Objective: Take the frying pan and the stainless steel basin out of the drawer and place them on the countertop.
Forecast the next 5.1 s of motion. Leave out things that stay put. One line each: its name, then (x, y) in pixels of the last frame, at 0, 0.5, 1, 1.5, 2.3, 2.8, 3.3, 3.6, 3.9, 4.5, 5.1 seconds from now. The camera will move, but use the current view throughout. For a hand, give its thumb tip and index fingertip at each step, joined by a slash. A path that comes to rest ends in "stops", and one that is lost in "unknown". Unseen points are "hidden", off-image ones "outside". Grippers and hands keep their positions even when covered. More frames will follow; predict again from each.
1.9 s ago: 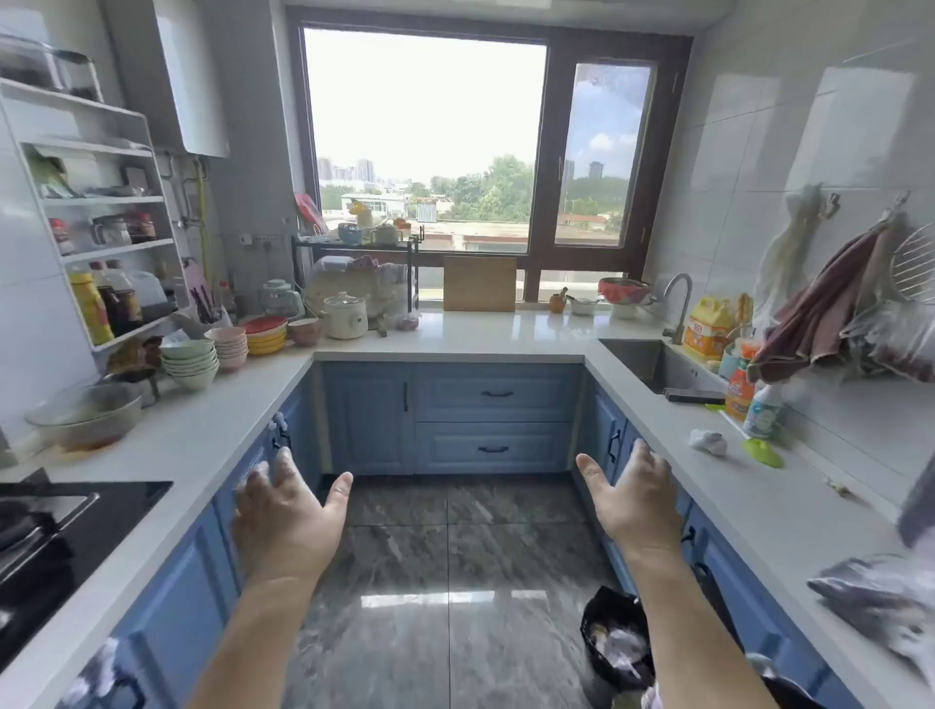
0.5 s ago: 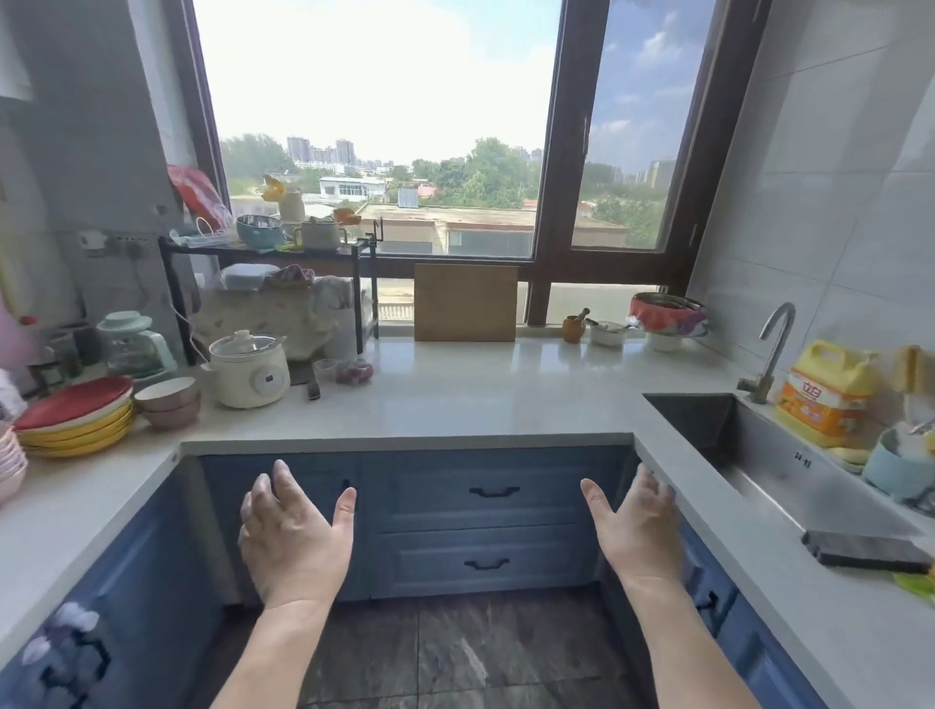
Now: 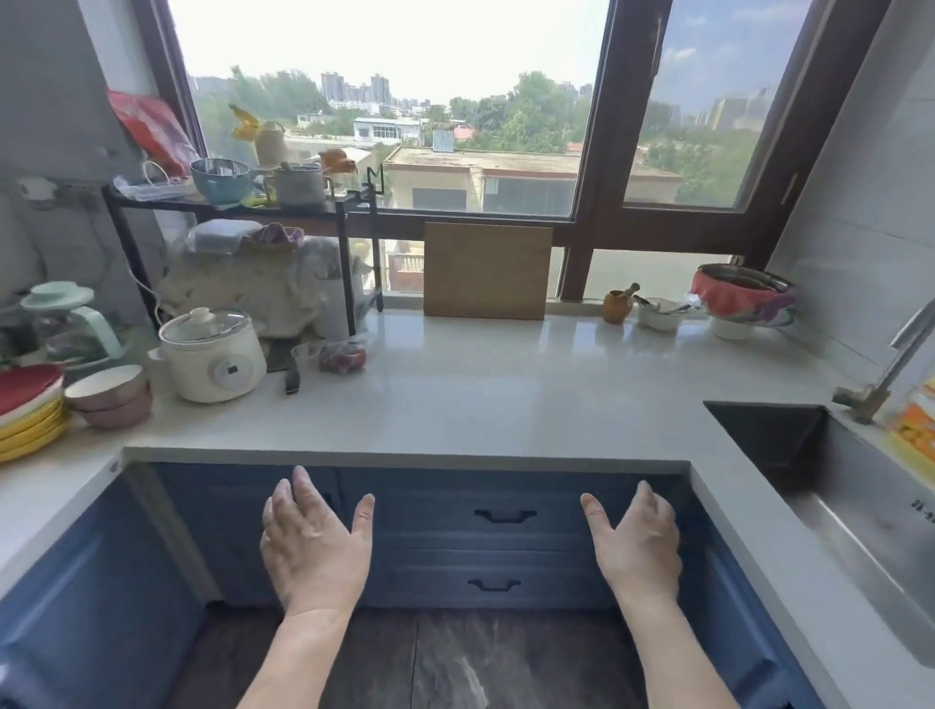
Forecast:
blue drawer with wire rack: (504, 510) (504, 510) (504, 510) (505, 519) (512, 557) (514, 589) (517, 636) (516, 660) (636, 683) stops
black frying pan: hidden hidden hidden hidden (578, 526) (578, 526) (578, 526) (578, 526) (578, 526) (578, 526) (591, 561)
left hand: (363, 498)/(289, 476) (412, 479)/(366, 459) (431, 510)/(391, 502) (419, 535)/(385, 512) (421, 506)/(380, 486) (420, 538)/(352, 540) (421, 579)/(343, 584) (419, 602)/(340, 607) (425, 594)/(340, 603) (563, 558)/(536, 503) (551, 580)/(547, 520)
right hand: (590, 493)/(649, 483) (543, 481)/(581, 478) (493, 518)/(515, 506) (488, 526)/(505, 513) (492, 566)/(508, 556) (585, 528)/(640, 527) (598, 569)/(660, 566) (603, 589)/(667, 586) (605, 592)/(666, 588) (636, 585)/(664, 535) (635, 612)/(646, 566)

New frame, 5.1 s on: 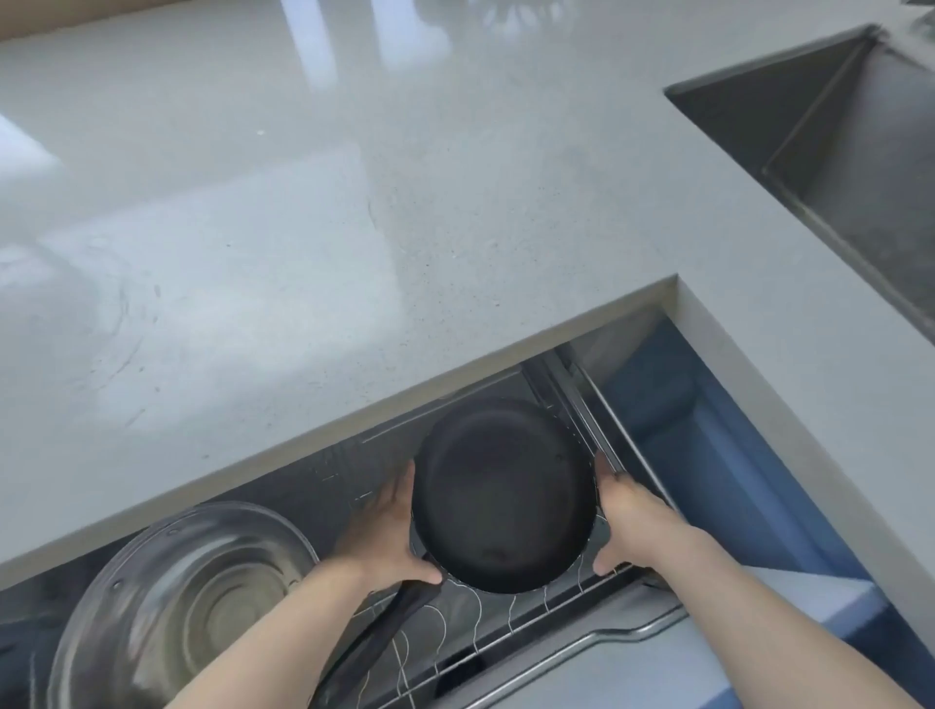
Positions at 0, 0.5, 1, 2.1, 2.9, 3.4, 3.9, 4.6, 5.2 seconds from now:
black frying pan: (504, 494) (501, 497) (496, 486) (532, 491) (453, 237) (461, 225) (443, 162) stops
stainless steel basin with black handles: (190, 614) (190, 614) (190, 614) (190, 614) (190, 614) (190, 614) (190, 614) (234, 625) (239, 624)
left hand: (444, 577)/(412, 452) (458, 578)/(412, 453) (424, 568)/(412, 437) outside/(315, 545) (313, 266)/(315, 124) (330, 243)/(295, 102) (123, 699)/(37, 522) outside outside/(65, 675)
right hand: (595, 572)/(593, 460) (572, 561)/(593, 439) (564, 590)/(563, 456) outside/(765, 559) (519, 271)/(528, 132) (510, 260)/(539, 135) (478, 580)/(485, 405) (347, 648)/(312, 509) (325, 643)/(232, 540)

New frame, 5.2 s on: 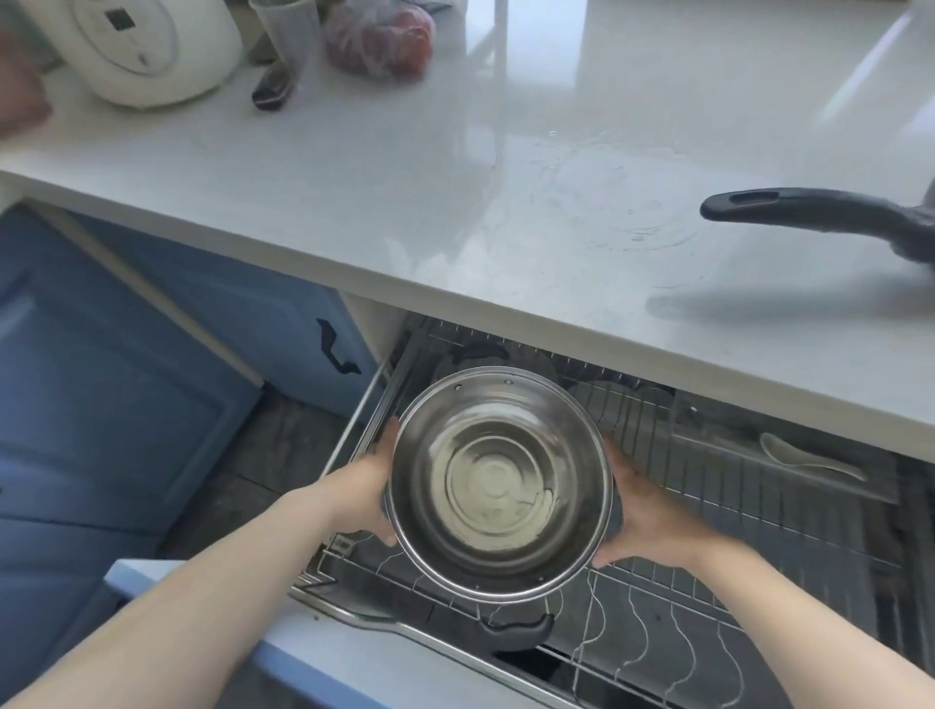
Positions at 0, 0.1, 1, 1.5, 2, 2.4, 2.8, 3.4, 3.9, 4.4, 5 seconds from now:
blue drawer with wire rack: (424, 680) (424, 680) (424, 680) (424, 680) (424, 680) (424, 680) (424, 680) (424, 680) (424, 680) outside (618, 692)
stainless steel basin with black handles: (500, 484) (502, 485) (531, 498) (483, 545) (465, 294) (501, 200) (530, 185) (526, 127) stops
left hand: (393, 543)/(411, 416) (395, 543)/(415, 420) (345, 647)/(430, 454) outside/(313, 550) (141, 400)/(263, 96) (313, 177)/(375, 31) (384, 156)/(434, 46) (356, 164)/(318, 67) (257, 670)/(219, 521) outside/(181, 672) (412, 631)/(255, 564)
right hand: (586, 564)/(587, 425) (587, 567)/(591, 428) outside/(709, 507) outside/(778, 539) (795, 472)/(723, 111) (692, 185)/(674, 6) (698, 156)/(682, 21) (793, 175)/outside outside outside outside

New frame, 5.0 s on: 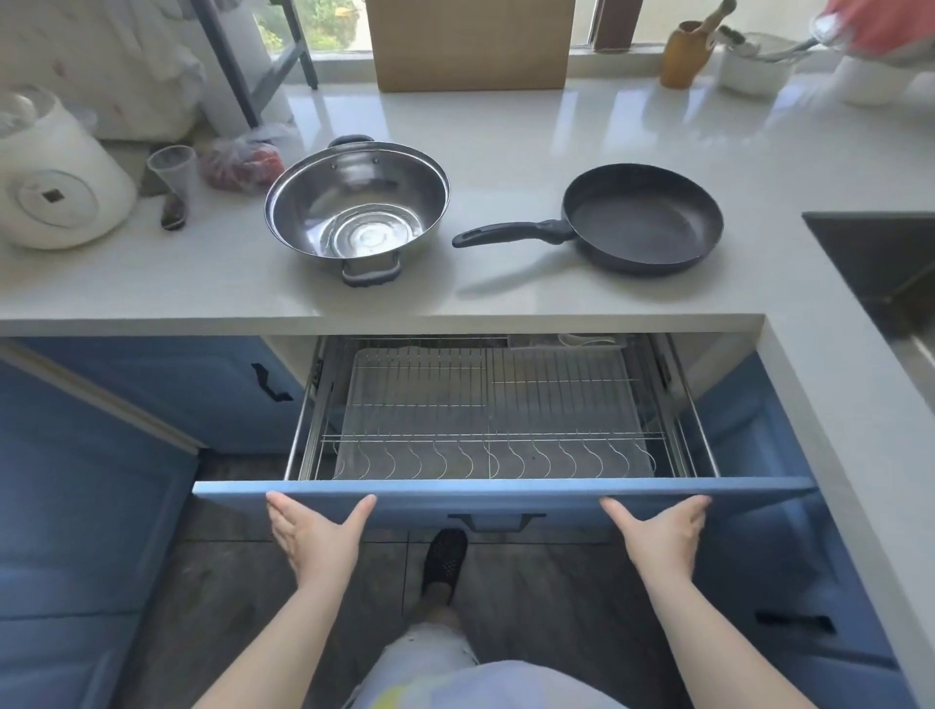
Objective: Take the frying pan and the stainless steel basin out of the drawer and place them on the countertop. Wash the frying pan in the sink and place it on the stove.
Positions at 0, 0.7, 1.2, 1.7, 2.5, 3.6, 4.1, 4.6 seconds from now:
blue drawer with wire rack: (497, 504) (493, 419) (490, 380) (489, 370) (514, 357) hidden hidden hidden
black frying pan: (641, 218) (641, 218) (641, 218) (641, 218) (641, 218) (635, 223) (658, 218) (894, 228)
left hand: (370, 496)/(268, 499) (381, 398)/(302, 386) (388, 358)/(324, 342) (381, 356)/(333, 339) (528, 289)/(483, 232) (580, 232)/(593, 160) (602, 229)/(612, 156) (816, 221)/(877, 150)
right hand: (607, 501)/(696, 500) (592, 388)/(675, 384) (581, 348)/(654, 337) (589, 359)/(652, 337) (743, 319)/(845, 273) (672, 273)/(731, 206) (684, 264)/(749, 199) (919, 292)/outside

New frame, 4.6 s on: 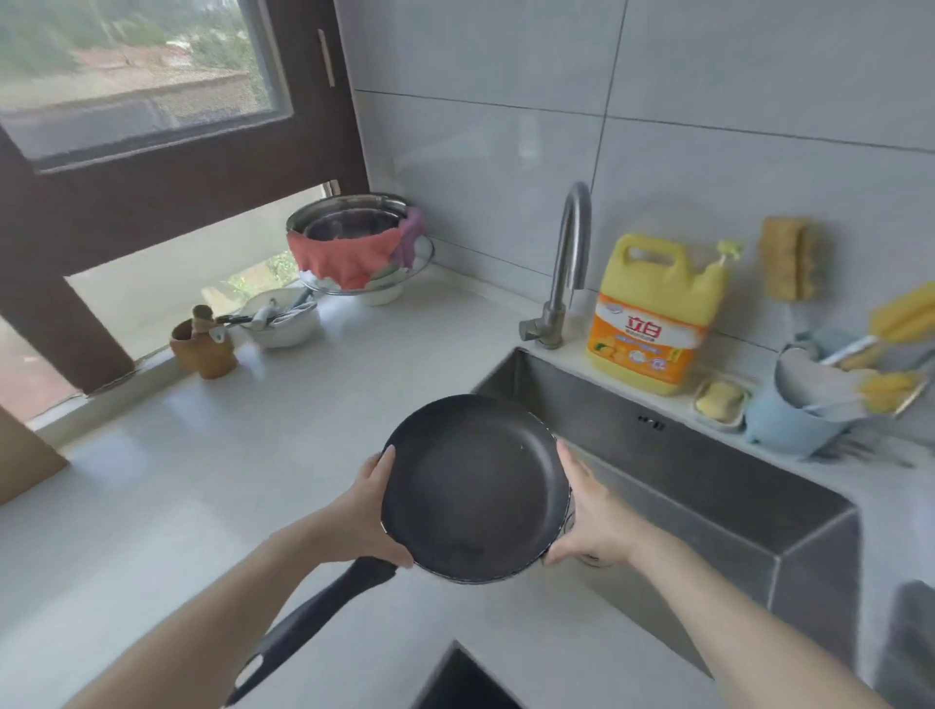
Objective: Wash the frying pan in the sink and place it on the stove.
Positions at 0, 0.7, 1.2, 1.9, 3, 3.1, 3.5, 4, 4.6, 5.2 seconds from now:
black frying pan: (475, 488) (644, 462) (604, 495) (581, 500) (582, 499) (582, 499) (581, 499) (586, 492) (603, 465) (570, 394)
left hand: (414, 564)/(408, 436) (572, 476)/(598, 407) (563, 498)/(568, 436) (553, 423)/(539, 393) (535, 389)/(521, 377) (532, 452)/(517, 416) (524, 522)/(526, 455) (525, 505)/(536, 444) (538, 470)/(556, 407) (509, 429)/(522, 341)
right hand: (537, 557)/(564, 432) (652, 544)/(725, 476) (602, 569)/(669, 516) (583, 560)/(649, 512) (590, 556)/(652, 508) (589, 555)/(651, 505) (591, 556)/(652, 503) (599, 550)/(646, 499) (629, 531)/(666, 465) (593, 474)/(655, 395)

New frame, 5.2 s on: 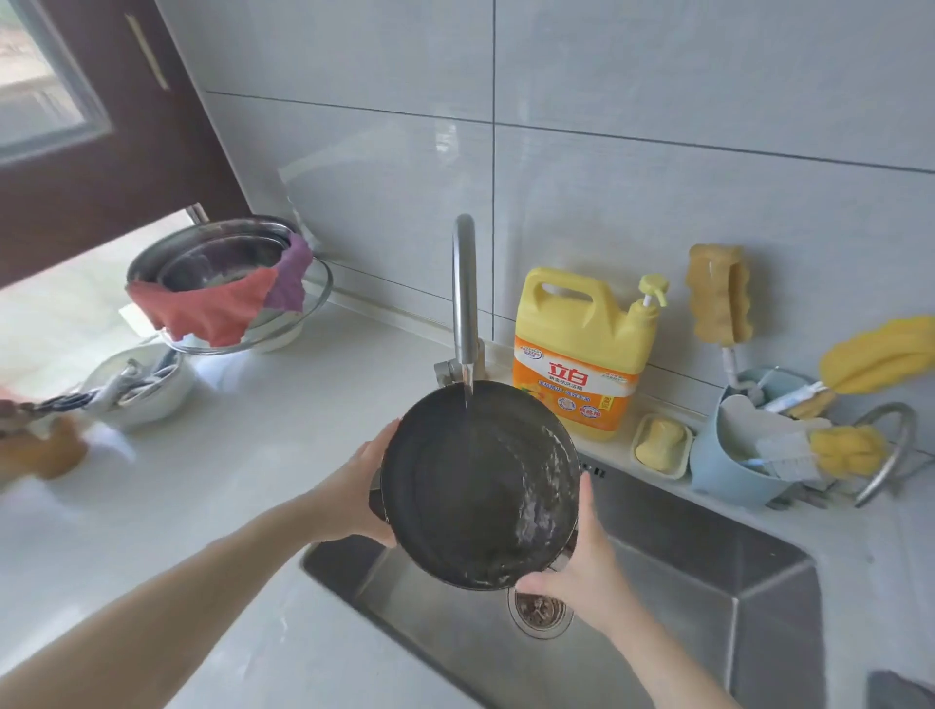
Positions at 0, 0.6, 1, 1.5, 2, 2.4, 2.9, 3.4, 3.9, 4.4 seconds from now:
black frying pan: (479, 485) (487, 496) (549, 472) (619, 442) (650, 427) (573, 494) (474, 504) (499, 452) (487, 504) (536, 488)
left hand: (403, 546)/(416, 421) (402, 551)/(424, 429) (483, 531)/(462, 408) (523, 504)/(477, 412) (538, 495)/(498, 398) (492, 563)/(472, 428) (373, 537)/(420, 423) (427, 529)/(414, 403) (385, 541)/(429, 440) (455, 543)/(464, 415)
right hand: (511, 592)/(583, 469) (518, 616)/(590, 484) (579, 580)/(651, 455) (662, 543)/(753, 450) (687, 531)/(813, 434) (624, 614)/(691, 463) (512, 620)/(571, 493) (561, 549)/(605, 399) (550, 621)/(579, 482) (592, 602)/(626, 453)

